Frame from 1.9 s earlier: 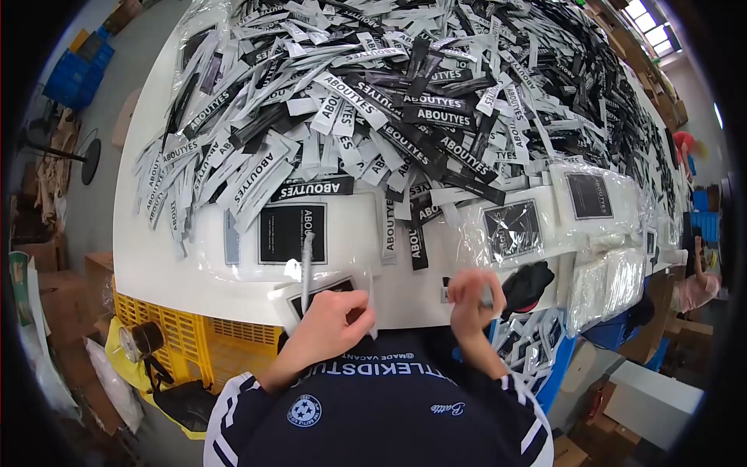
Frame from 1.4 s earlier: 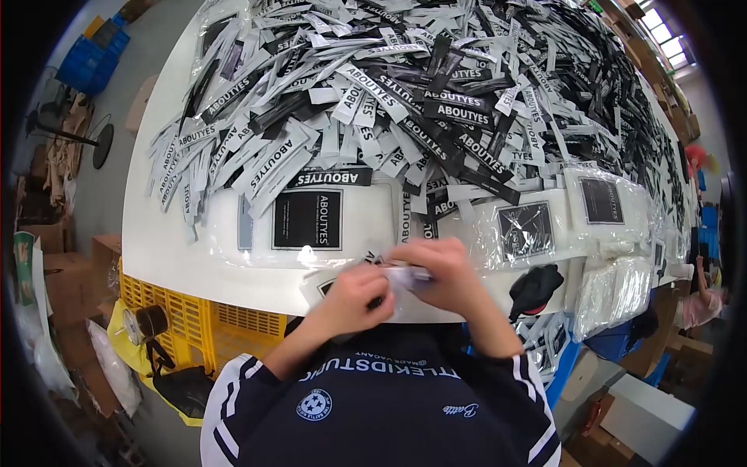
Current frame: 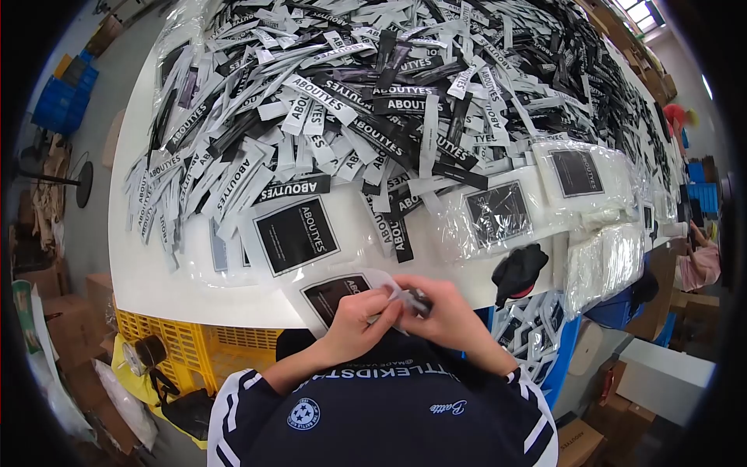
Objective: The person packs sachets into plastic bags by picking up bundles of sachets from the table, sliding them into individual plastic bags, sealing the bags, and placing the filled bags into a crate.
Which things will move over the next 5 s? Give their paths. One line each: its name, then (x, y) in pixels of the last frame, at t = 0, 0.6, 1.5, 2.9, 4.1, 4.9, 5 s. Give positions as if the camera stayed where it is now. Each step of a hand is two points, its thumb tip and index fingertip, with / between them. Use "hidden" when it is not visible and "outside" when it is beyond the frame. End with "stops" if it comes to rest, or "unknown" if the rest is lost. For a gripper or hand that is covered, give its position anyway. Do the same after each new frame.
frosted plastic bag with black label: (341, 297) (320, 281) (366, 305) hidden hidden hidden hidden
bundle of black and white sachets: (411, 302) (406, 306) (432, 281) hidden hidden hidden hidden
white sachet, paired with a black sachet: hidden hidden hidden hidden (418, 263) (458, 311) (458, 310)
dark cloth: (519, 271) (519, 271) (519, 271) (519, 271) (519, 271) (500, 291) (502, 289)
left hand: (398, 307)/(396, 311) (388, 337)/(398, 312) (358, 282)/(358, 277) (432, 184)/(400, 190) (372, 309)/(379, 292) (459, 322)/(463, 313) (458, 321)/(462, 311)
right hand: (397, 312)/(392, 286) (387, 314)/(377, 290) (446, 269)/(447, 237) (487, 316)/(493, 283) (402, 288)/(394, 290) (496, 293)/(515, 290) (494, 283)/(519, 292)

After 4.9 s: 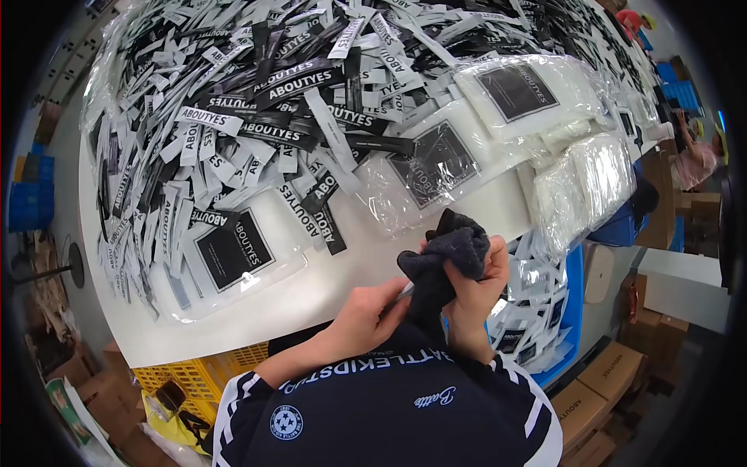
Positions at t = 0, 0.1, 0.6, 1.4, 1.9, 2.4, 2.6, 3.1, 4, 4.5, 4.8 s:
white sachet, paired with a black sachet: (404, 290) (402, 289) (397, 279) (391, 277) (415, 259) (426, 286) (420, 274) (415, 272) (415, 291) (310, 201) (325, 197)
dark cloth: (446, 257) (443, 256) (485, 205) (486, 205) (480, 219) (446, 246) (431, 247) (433, 236) (487, 206) stops
left hand: (408, 301)/(411, 290) (405, 302)/(407, 290) (377, 315)/(388, 312) (374, 312)/(382, 310) (406, 283)/(415, 275) (433, 297)/(430, 289) (426, 283)/(418, 296) (411, 287)/(417, 299) (406, 307)/(412, 311) (270, 280)/(253, 254) (223, 275)/(219, 267)
right hand: (444, 259)/(467, 249) (435, 249)/(471, 251) (489, 211)/(497, 202) (481, 203)/(482, 198) (468, 235)/(477, 228) (448, 258)/(471, 249) (442, 263)/(474, 241) (456, 258)/(472, 205) (432, 284)/(407, 228) (327, 199)/(298, 181) (304, 188)/(303, 177)

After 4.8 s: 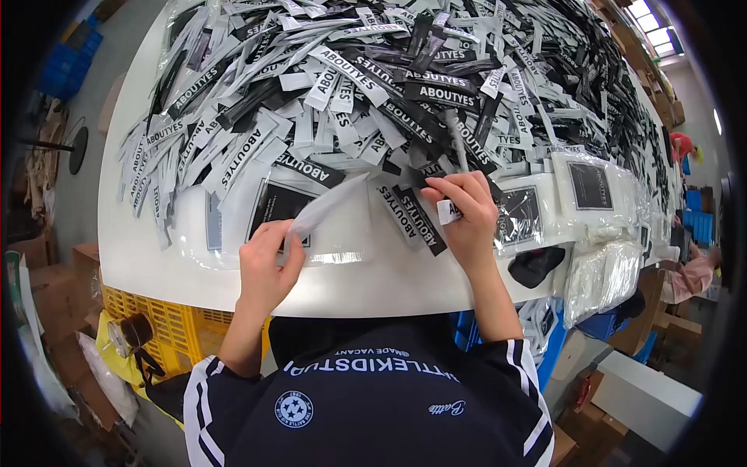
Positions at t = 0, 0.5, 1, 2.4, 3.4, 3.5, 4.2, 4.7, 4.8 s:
white sachet, paired with a black sachet: (448, 210) (429, 310) (388, 309) (495, 282) hidden hidden hidden hidden hidden
frosted plastic bag with black label: (306, 212) (323, 244) (334, 279) (363, 295) (368, 310) (368, 314) (493, 319) hidden hidden
bundle of black and white sachets: (412, 218) (412, 218) (412, 218) (412, 218) (412, 218) (412, 218) (412, 218) (394, 213) (388, 225)
left hand: (298, 237)/(297, 227) (335, 280)/(340, 254) (363, 315)/(363, 282) (404, 310)/(413, 255) (387, 303)/(384, 294) (383, 307)/(379, 296) (414, 319)/(419, 304) (324, 253)/(318, 229) (311, 246)/(305, 229)
right hand: (431, 193)/(436, 184) (398, 284)/(398, 281) (379, 305)/(378, 296) (529, 276)/(513, 265) (395, 308)/(391, 304) (395, 305)/(390, 301) (503, 321)/(503, 315) (390, 228)/(402, 201) (391, 230)/(399, 211)

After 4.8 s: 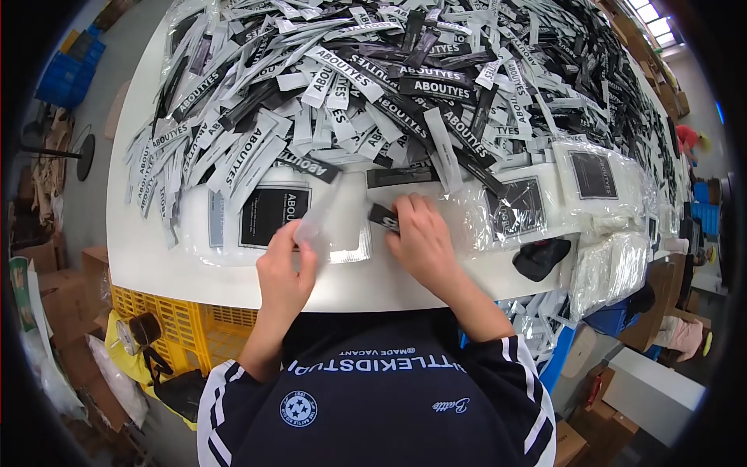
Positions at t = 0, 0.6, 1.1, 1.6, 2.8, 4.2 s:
frosted plastic bag with black label: (289, 216) (327, 251) (345, 255) (329, 271) (357, 287) (378, 291)
bundle of black and white sachets: (388, 218) (460, 275) (414, 267) (403, 309) (447, 261) hidden
left hand: (311, 240)/(304, 223) (364, 279)/(357, 281) (397, 284)/(383, 287) (380, 300)/(368, 298) (414, 302)/(417, 244) (374, 280)/(362, 272)
right hand: (391, 223)/(398, 205) (435, 251)/(431, 261) (401, 264)/(404, 263) (396, 294)/(386, 260) (449, 250)/(431, 240) (411, 268)/(402, 254)

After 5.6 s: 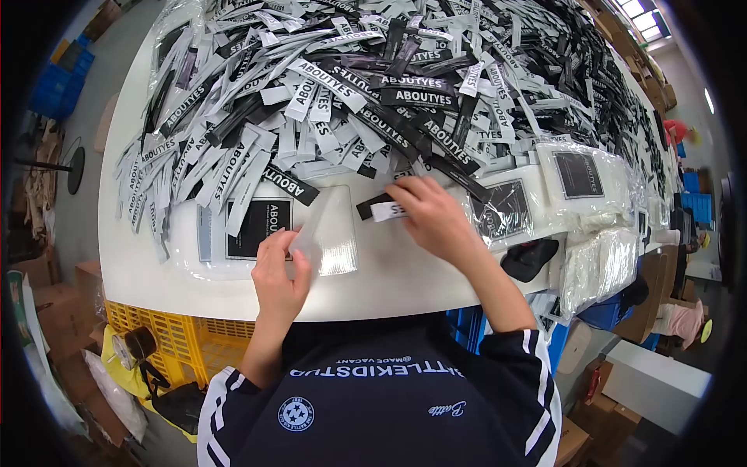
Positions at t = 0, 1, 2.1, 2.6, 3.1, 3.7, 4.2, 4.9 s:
frosted plastic bag with black label: (278, 226) (327, 267) (343, 303) (339, 300) (355, 300) (362, 314) (389, 308) (571, 307)
bundle of black and white sachets: (388, 208) (428, 267) (434, 278) (434, 269) (418, 279) hidden hidden hidden
left hand: (302, 249)/(296, 236) (372, 275)/(366, 284) (404, 332)/(391, 299) (402, 309)/(392, 244) (355, 272)/(352, 269) (380, 299)/(375, 295) (384, 295)/(374, 290) (410, 271)/(398, 272)
right hand: (409, 207)/(398, 192) (399, 258)/(391, 259) (395, 287)/(406, 283) (421, 258)/(402, 243) (426, 260)/(421, 238) (378, 307)/(389, 306) (401, 311)/(395, 298) (554, 299)/(564, 299)

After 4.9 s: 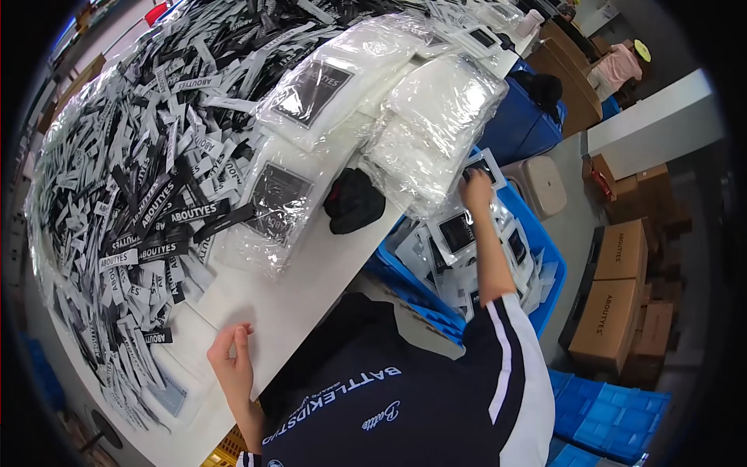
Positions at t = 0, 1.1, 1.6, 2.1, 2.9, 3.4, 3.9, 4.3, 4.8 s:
wrapped stack of plastic bags: (187, 368) (187, 368) (187, 368) (183, 372) (240, 386) (255, 393) (236, 448) (210, 380) (192, 353)
black ABOUTYES sachet: (155, 336) (155, 336) (155, 336) (155, 336) (155, 336) (184, 376) (209, 346) (241, 313) (269, 336)
left hand: (240, 327)/(246, 329) outside (205, 432)/(206, 420) (172, 410)/(156, 412) (250, 421)/(247, 399) (243, 424)/(241, 410) (241, 459)/(226, 456) (213, 403)/(208, 401) (198, 374)/(177, 361)
right hand: (460, 181)/(471, 171) (259, 344)/(239, 309) (315, 344)/(295, 308) (236, 387)/(217, 385) (214, 420)/(188, 409) (187, 373)/(172, 374) (215, 350)/(195, 346) (215, 310)/(217, 303) (241, 337)/(257, 339)

